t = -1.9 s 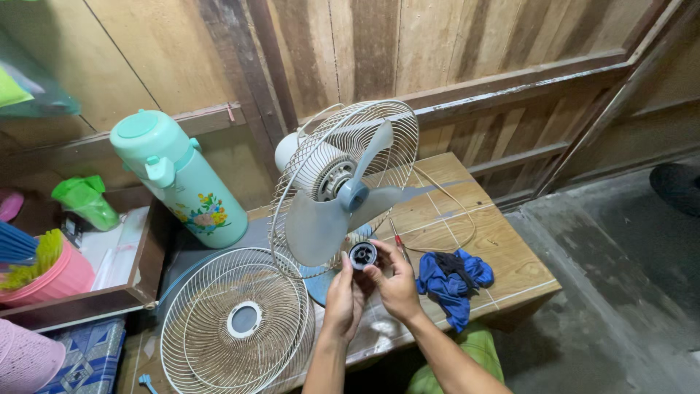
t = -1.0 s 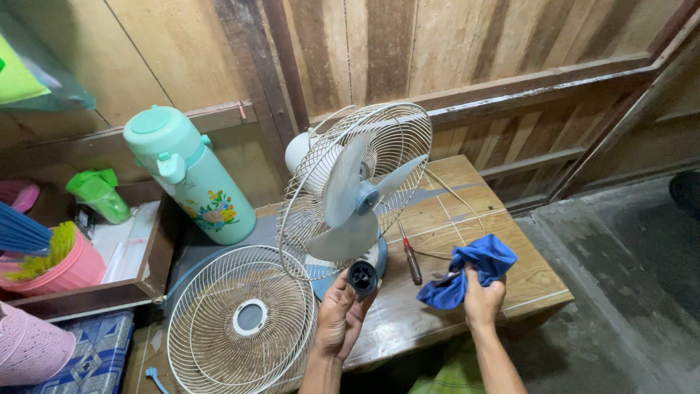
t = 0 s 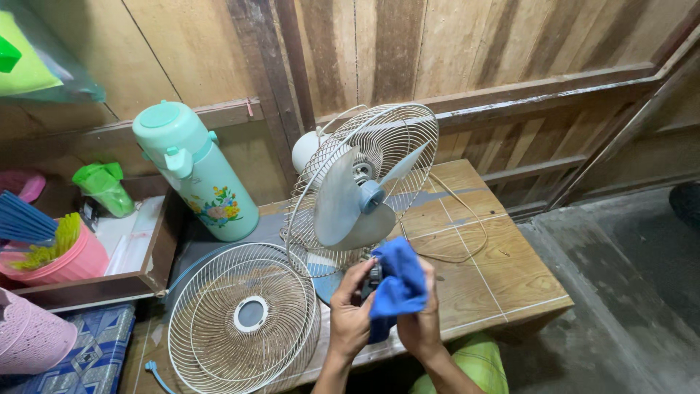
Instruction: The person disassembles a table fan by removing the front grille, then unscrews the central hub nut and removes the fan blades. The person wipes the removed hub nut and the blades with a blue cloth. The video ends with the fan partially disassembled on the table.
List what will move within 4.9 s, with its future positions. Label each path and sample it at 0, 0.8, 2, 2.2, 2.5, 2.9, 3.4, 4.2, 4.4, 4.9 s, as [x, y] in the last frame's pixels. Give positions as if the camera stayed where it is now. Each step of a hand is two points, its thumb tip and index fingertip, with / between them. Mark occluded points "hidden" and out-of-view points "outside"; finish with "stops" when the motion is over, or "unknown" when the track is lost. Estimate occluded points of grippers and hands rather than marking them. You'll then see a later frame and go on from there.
dark round hub nut: [371, 279] hidden hidden [370, 284] [362, 271] [365, 273] [361, 274] [355, 276] [361, 279] [355, 281]
blue cloth: [396, 285] [374, 283] [372, 298] [384, 281] [386, 283] [379, 280] [368, 292] [371, 294] [384, 286] [378, 292]
left hand: [385, 289]/[374, 260] [355, 278]/[359, 260] [373, 292]/[367, 266] [375, 300]/[373, 265] [351, 277]/[366, 265] [371, 280]/[358, 250] [357, 285]/[372, 262] [348, 282]/[363, 267] [342, 278]/[364, 271] [354, 281]/[357, 264]
right hand: [394, 293]/[395, 268] [385, 298]/[381, 277] [386, 309]/[385, 287] [387, 288]/[391, 265] [393, 295]/[396, 271] [395, 289]/[388, 261] [380, 307]/[376, 282] [384, 297]/[380, 274] [396, 280]/[391, 259] [388, 297]/[384, 274]

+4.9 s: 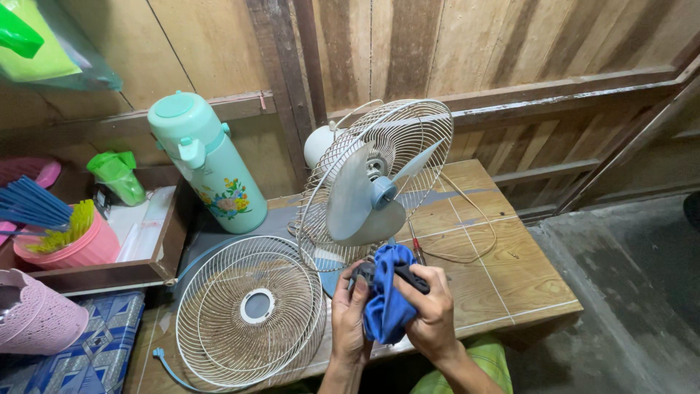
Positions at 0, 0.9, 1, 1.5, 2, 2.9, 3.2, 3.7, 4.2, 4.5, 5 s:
dark round hub nut: [362, 278] [366, 280] [366, 277] [361, 271] [369, 267] [367, 278] [374, 274] [395, 291] [394, 292] [367, 273] [368, 278]
blue cloth: [390, 290] [404, 278] [406, 282] [416, 271] [394, 304] [391, 304] [402, 305] [414, 317] [413, 317] [408, 301] [398, 307]
left hand: [361, 278]/[364, 261] [348, 288]/[366, 267] [349, 285]/[366, 262] [351, 278]/[355, 255] [381, 276]/[361, 254] [377, 293]/[356, 266] [390, 291]/[362, 258] [402, 312]/[384, 271] [396, 307]/[389, 269] [348, 280]/[364, 262] [346, 278]/[363, 262]
right hand: [395, 296]/[392, 272] [409, 283]/[410, 261] [413, 276]/[411, 259] [434, 272]/[428, 239] [393, 278]/[398, 263] [396, 289]/[395, 278] [405, 284]/[408, 274] [407, 261]/[406, 251] [400, 271]/[396, 259] [406, 274]/[404, 259] [398, 282]/[396, 269]

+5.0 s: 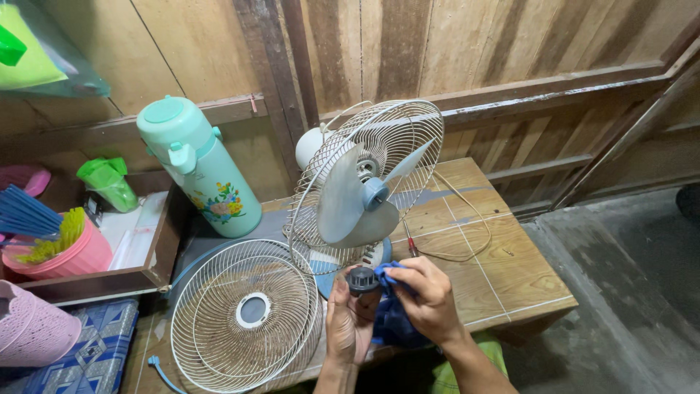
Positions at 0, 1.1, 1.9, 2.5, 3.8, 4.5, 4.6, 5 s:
dark round hub nut: [362, 280] [361, 282] [367, 289] [362, 285] [378, 280] [374, 279] [369, 281] [369, 288]
left hand: [341, 280]/[357, 264] [335, 277]/[368, 267] [349, 280]/[373, 280] [339, 268]/[360, 275] [366, 283]/[380, 272] [368, 290]/[370, 265] [356, 291]/[364, 268] [349, 287]/[372, 286]
right hand: [392, 284]/[390, 270] [384, 296]/[384, 282] [383, 303]/[385, 291] [386, 300]/[385, 285] [389, 292]/[391, 279] [384, 291]/[386, 280] [390, 283]/[393, 274] [386, 292]/[388, 280]

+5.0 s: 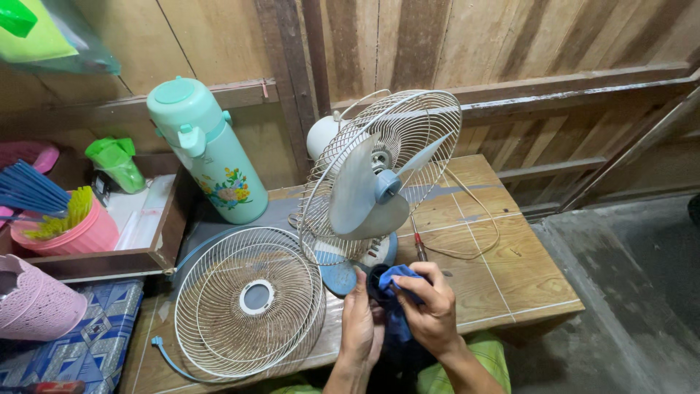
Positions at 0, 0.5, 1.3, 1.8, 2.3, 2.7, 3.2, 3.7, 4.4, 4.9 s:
dark round hub nut: [377, 281] [359, 300] [239, 317] [240, 322] [247, 328] stops
blue cloth: [399, 298] [399, 313] [306, 344] [303, 341] [337, 336] [397, 290] [401, 274] [409, 267] [419, 255] [411, 261]
left hand: [357, 279]/[380, 280] [353, 302]/[363, 280] [250, 318]/[228, 308] [244, 327]/[235, 319] [266, 302]/[262, 298] [348, 249]/[346, 225] [366, 208]/[370, 200] [356, 182]/[353, 164] [364, 179]/[355, 150] [363, 184]/[356, 168]
right hand: [395, 286]/[398, 275] [402, 267]/[408, 260] [246, 323]/[244, 305] [246, 332]/[246, 322] [311, 301]/[316, 287] [373, 224]/[403, 181] [371, 207]/[386, 163] [373, 203]/[385, 165] stops

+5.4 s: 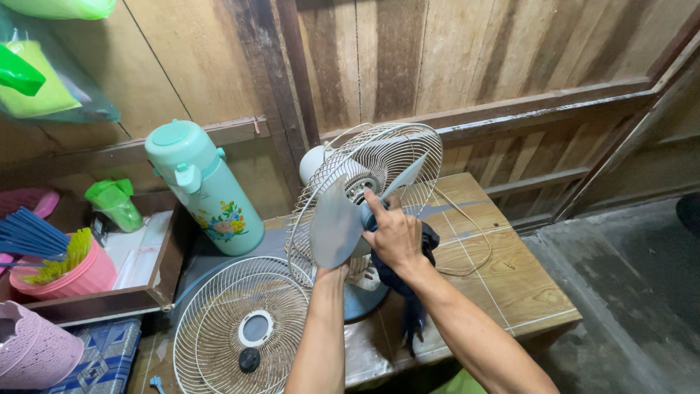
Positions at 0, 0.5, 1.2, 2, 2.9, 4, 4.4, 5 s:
blue cloth: [406, 285] [397, 293] [402, 323] [437, 357] [400, 350] [398, 267] [366, 275] [393, 258]
translucent three-blade fan propeller: [366, 216] [377, 229] [402, 260] [443, 280] [357, 296] [377, 322] [365, 317] [358, 317]
left hand: [353, 208]/[346, 191] [360, 221]/[362, 211] [373, 258]/[382, 251] [444, 301]/[436, 271] [373, 315]/[345, 279] [386, 343]/[354, 297] [369, 331]/[348, 294] [365, 336]/[344, 290]
right hand: [363, 232]/[367, 190] [374, 246]/[376, 205] [392, 291]/[420, 247] [438, 312]/[449, 260] [376, 350]/[372, 270] [389, 270]/[403, 254] [357, 294]/[359, 272] [376, 263]/[389, 243]

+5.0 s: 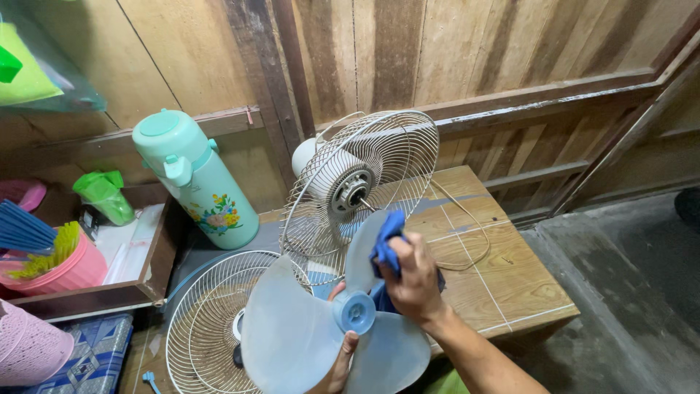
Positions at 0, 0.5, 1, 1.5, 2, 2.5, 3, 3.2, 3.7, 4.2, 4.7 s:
blue cloth: [390, 252] [402, 239] [401, 243] [401, 245] [384, 253] [392, 247] [389, 242] [406, 233] [365, 288] [379, 273] [416, 265]
translucent three-blade fan propeller: [354, 312] [356, 305] [373, 317] [380, 300] [377, 297] [381, 300] [376, 304] [372, 308] [367, 302] [359, 290] [357, 294]
left hand: [361, 331]/[341, 285] [361, 323]/[343, 279] [383, 339]/[363, 292] [379, 313]/[379, 295] [375, 312]/[374, 300] [382, 316]/[372, 292] [380, 319]/[365, 291] [376, 324]/[364, 295] [367, 310]/[361, 292] [371, 321]/[366, 301] [375, 320]/[360, 301]
right hand: [373, 257]/[387, 237] [393, 235]/[409, 218] [391, 241]/[405, 223] [397, 265]/[402, 245] [385, 275]/[383, 253] [391, 263]/[397, 245] [385, 256]/[391, 238] [396, 228]/[409, 210] [390, 303]/[373, 290] [394, 293]/[379, 266] [412, 279]/[411, 255]

